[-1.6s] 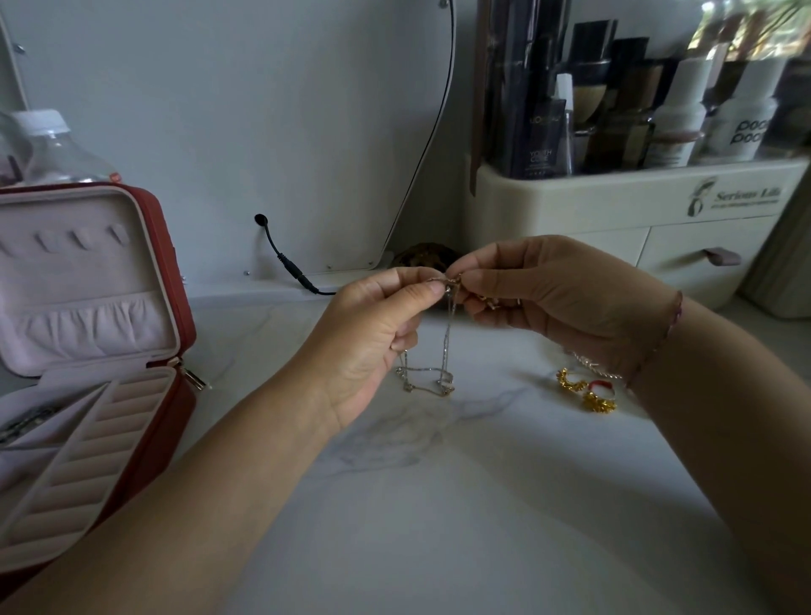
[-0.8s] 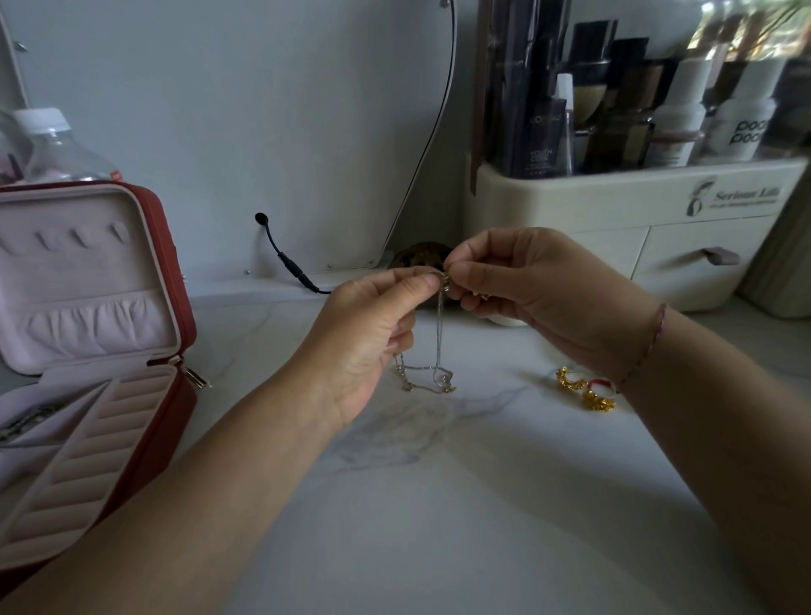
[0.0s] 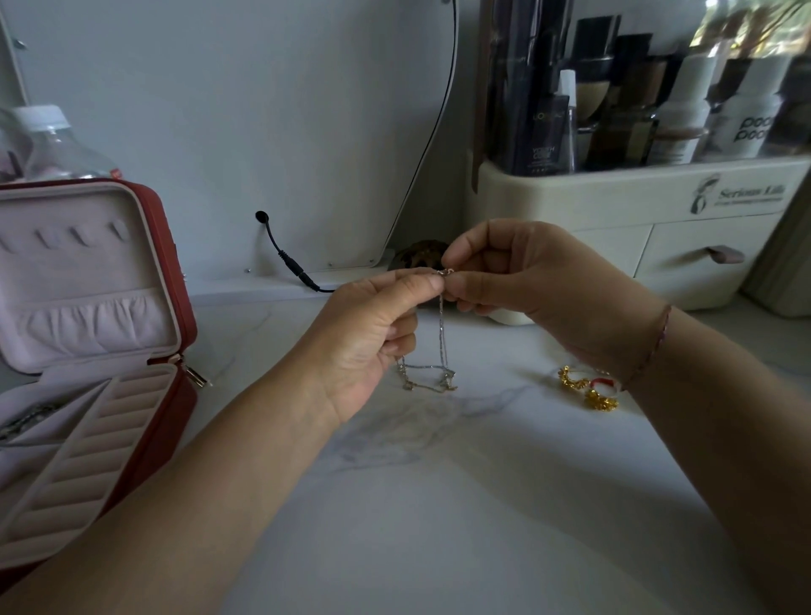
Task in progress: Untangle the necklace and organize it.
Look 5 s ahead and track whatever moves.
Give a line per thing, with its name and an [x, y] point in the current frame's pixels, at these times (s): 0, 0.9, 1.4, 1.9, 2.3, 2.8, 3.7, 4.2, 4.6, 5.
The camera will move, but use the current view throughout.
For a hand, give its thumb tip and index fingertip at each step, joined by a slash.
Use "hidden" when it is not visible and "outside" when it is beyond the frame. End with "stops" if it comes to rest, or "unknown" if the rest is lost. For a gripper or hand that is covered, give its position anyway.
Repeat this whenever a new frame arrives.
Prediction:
tangled thin chain necklace: [441, 340] [454, 338] [446, 335] [439, 335] [439, 309] [427, 285] [451, 317] [462, 332] [458, 334] [451, 332]
left hand: [447, 289]/[445, 294] [467, 314]/[460, 309] [438, 286]/[437, 276] [438, 279]/[422, 268] [428, 299]/[439, 278] [363, 291]/[382, 281] [411, 338]/[434, 322] [463, 289]/[470, 290] [446, 284]/[457, 292] [427, 267]/[441, 283]
right hand: [444, 286]/[442, 268] [469, 281]/[456, 260] [469, 281]/[449, 258] [440, 280]/[441, 283] [488, 223]/[474, 243] [486, 270]/[500, 288] [485, 223]/[488, 222] [455, 263]/[449, 270] [463, 257]/[451, 256] [458, 278]/[445, 264]

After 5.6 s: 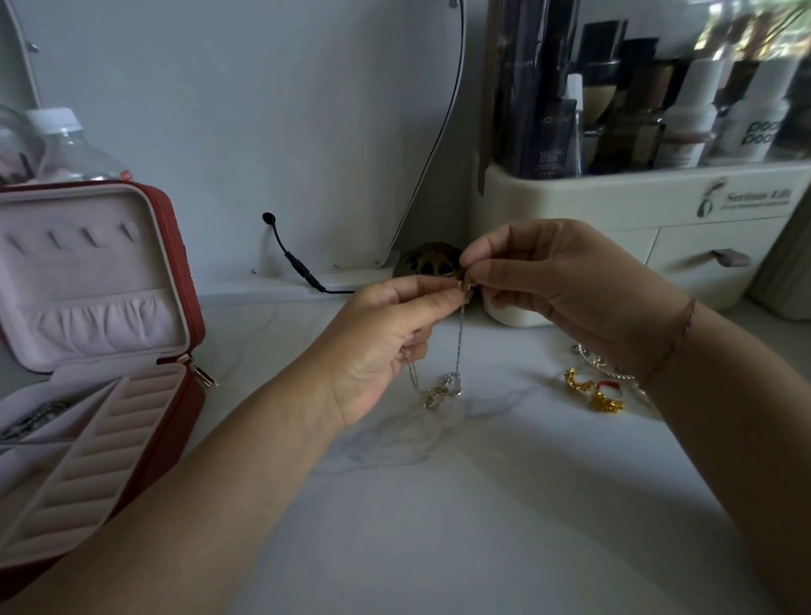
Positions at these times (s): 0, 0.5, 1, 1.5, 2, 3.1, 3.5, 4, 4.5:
tangled thin chain necklace: [457, 347] [445, 343] [455, 341] [450, 342] [443, 343] [439, 340] [459, 338] [463, 346] [453, 347]
left hand: [459, 300]/[467, 297] [445, 280]/[453, 287] [467, 305]/[464, 301] [453, 290]/[467, 289] [454, 285]/[465, 293] [445, 277]/[453, 283] [456, 297]/[462, 293] [466, 296]/[469, 293] [453, 296]/[457, 298]
right hand: [469, 274]/[462, 266] [460, 294]/[448, 284] [474, 270]/[462, 273] [463, 271]/[459, 276] [465, 274]/[460, 278] [468, 289]/[462, 283] [485, 257]/[475, 253] [466, 284]/[474, 268] [453, 288]/[462, 273]

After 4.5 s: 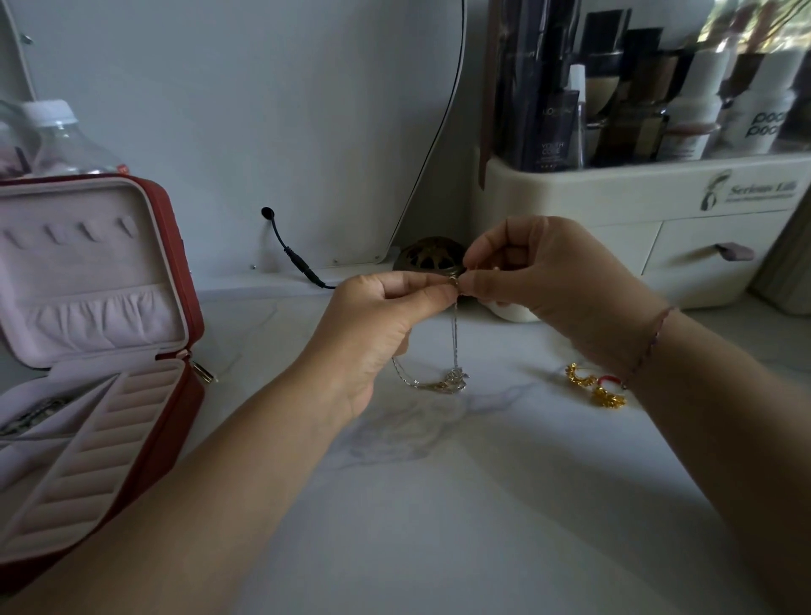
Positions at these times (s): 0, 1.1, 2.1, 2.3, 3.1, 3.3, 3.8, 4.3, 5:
tangled thin chain necklace: [454, 342] [455, 343] [438, 317] [427, 257] [459, 271] [460, 272] [461, 291] [468, 322] [460, 351]
left hand: [453, 291]/[457, 293] [447, 287]/[461, 292] [384, 272]/[390, 284] [350, 269]/[352, 280] [401, 322]/[416, 282] [406, 315]/[414, 272] [421, 262]/[426, 277] [424, 253]/[452, 319] [459, 291]/[468, 319]
right hand: [453, 283]/[463, 267] [449, 296]/[444, 286] [469, 277]/[464, 285] [514, 214]/[513, 217] [549, 153]/[532, 142] [559, 149]/[541, 133] [542, 170]/[517, 165] [495, 223]/[478, 234] [477, 268]/[459, 265]

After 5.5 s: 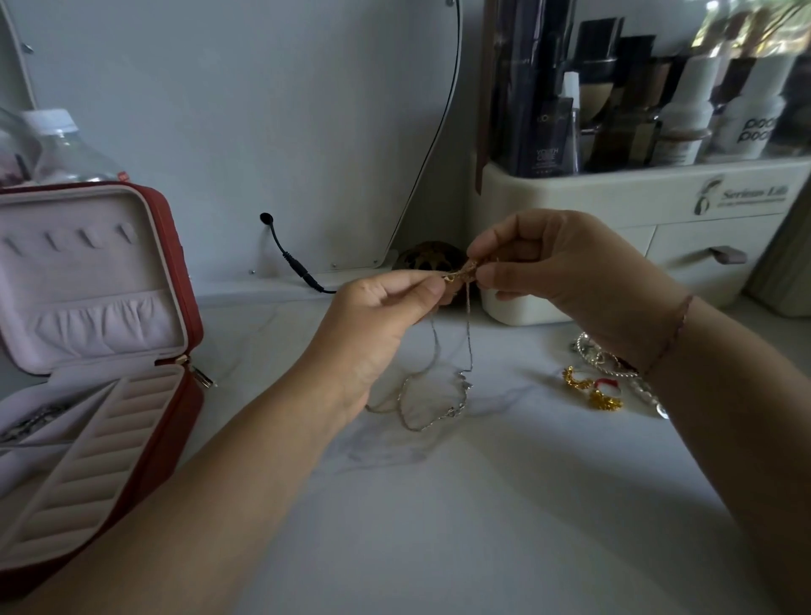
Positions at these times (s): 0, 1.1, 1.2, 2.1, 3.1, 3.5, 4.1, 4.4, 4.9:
tangled thin chain necklace: [450, 355] [434, 363] [440, 357] [446, 355] [452, 361] [448, 361] [454, 364] [455, 359] [466, 359]
left hand: [439, 285]/[457, 276] [453, 286]/[461, 287] [444, 275]/[453, 281] [449, 275]/[463, 282] [458, 298]/[458, 297] [459, 303]/[456, 303] [457, 308]/[450, 310] [448, 290]/[443, 294] [466, 303]/[472, 300]
right hand: [474, 277]/[467, 254] [464, 273]/[460, 284] [463, 278]/[454, 288] [462, 280]/[454, 273] [473, 283]/[462, 267] [457, 291]/[454, 275] [454, 292]/[454, 268] [461, 282]/[468, 266] [477, 271]/[487, 250]

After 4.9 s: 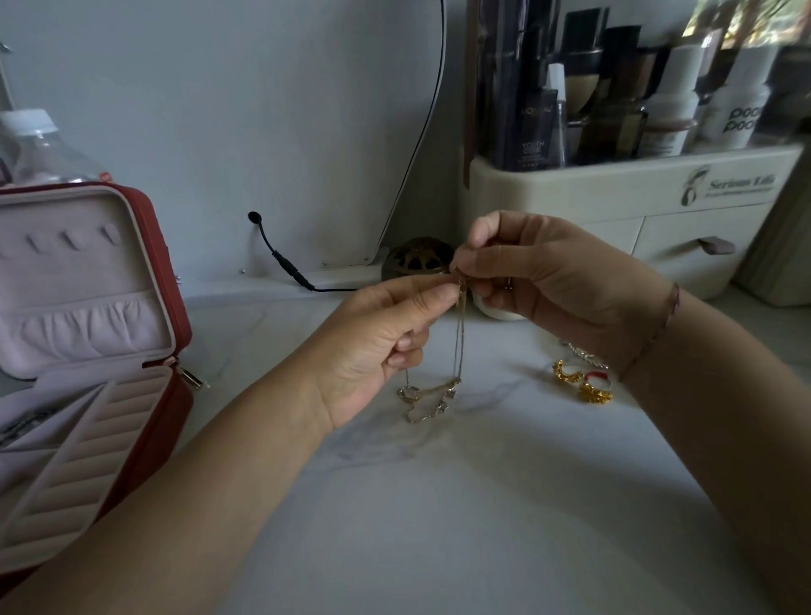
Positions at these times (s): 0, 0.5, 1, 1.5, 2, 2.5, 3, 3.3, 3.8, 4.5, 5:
tangled thin chain necklace: [454, 355] [447, 359] [444, 354] [444, 346] [454, 355] [431, 338] [423, 281] [433, 272] [422, 251] [438, 272] [476, 329]
left hand: [453, 298]/[460, 295] [442, 297]/[439, 305] [441, 289]/[448, 293] [420, 265]/[413, 266] [455, 299]/[447, 311] [404, 261]/[400, 275] [387, 292]/[375, 282] [387, 319]/[362, 298] [371, 256]/[373, 288] [386, 247]/[405, 253] [426, 310]/[431, 301]
right hand: [463, 266]/[473, 244] [446, 281]/[451, 259] [459, 264]/[470, 242] [452, 275]/[449, 262] [452, 267]/[449, 250] [463, 270]/[456, 258] [502, 270]/[515, 263] [550, 238]/[553, 206] [536, 199]/[518, 173] [541, 190]/[496, 170] [525, 203]/[483, 187]

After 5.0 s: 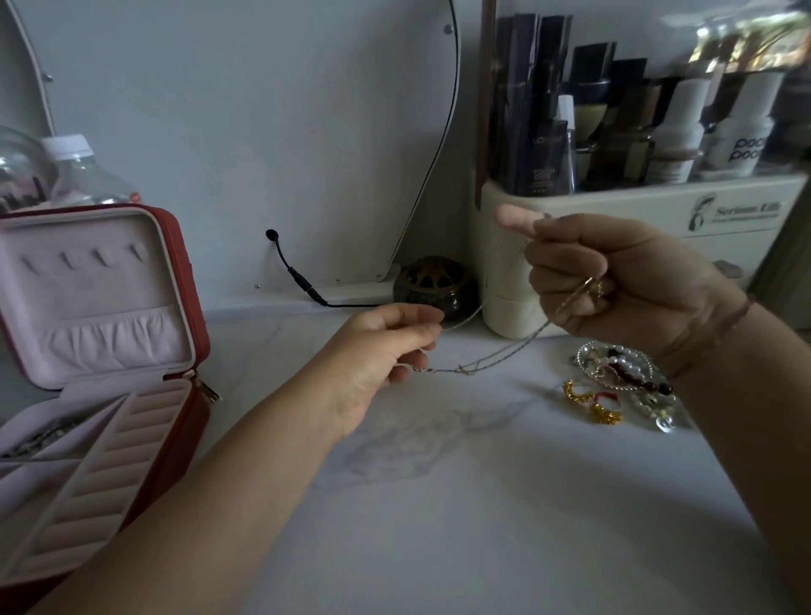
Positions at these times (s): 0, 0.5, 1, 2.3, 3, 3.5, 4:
tangled thin chain necklace: [488, 349] [513, 383] [510, 381] [475, 313] [481, 365] [460, 366] [460, 368]
left hand: [438, 328]/[443, 320] [481, 328]/[504, 342] [486, 344]/[500, 342] [415, 265]/[432, 280] [468, 327]/[485, 333] [444, 315]/[457, 328] [445, 304]/[445, 329]
right hand: [536, 229]/[497, 214] [487, 277]/[447, 286] [489, 275]/[446, 284] [509, 264]/[487, 259] [488, 291]/[447, 287] [478, 296]/[462, 290] [465, 322]/[448, 313]

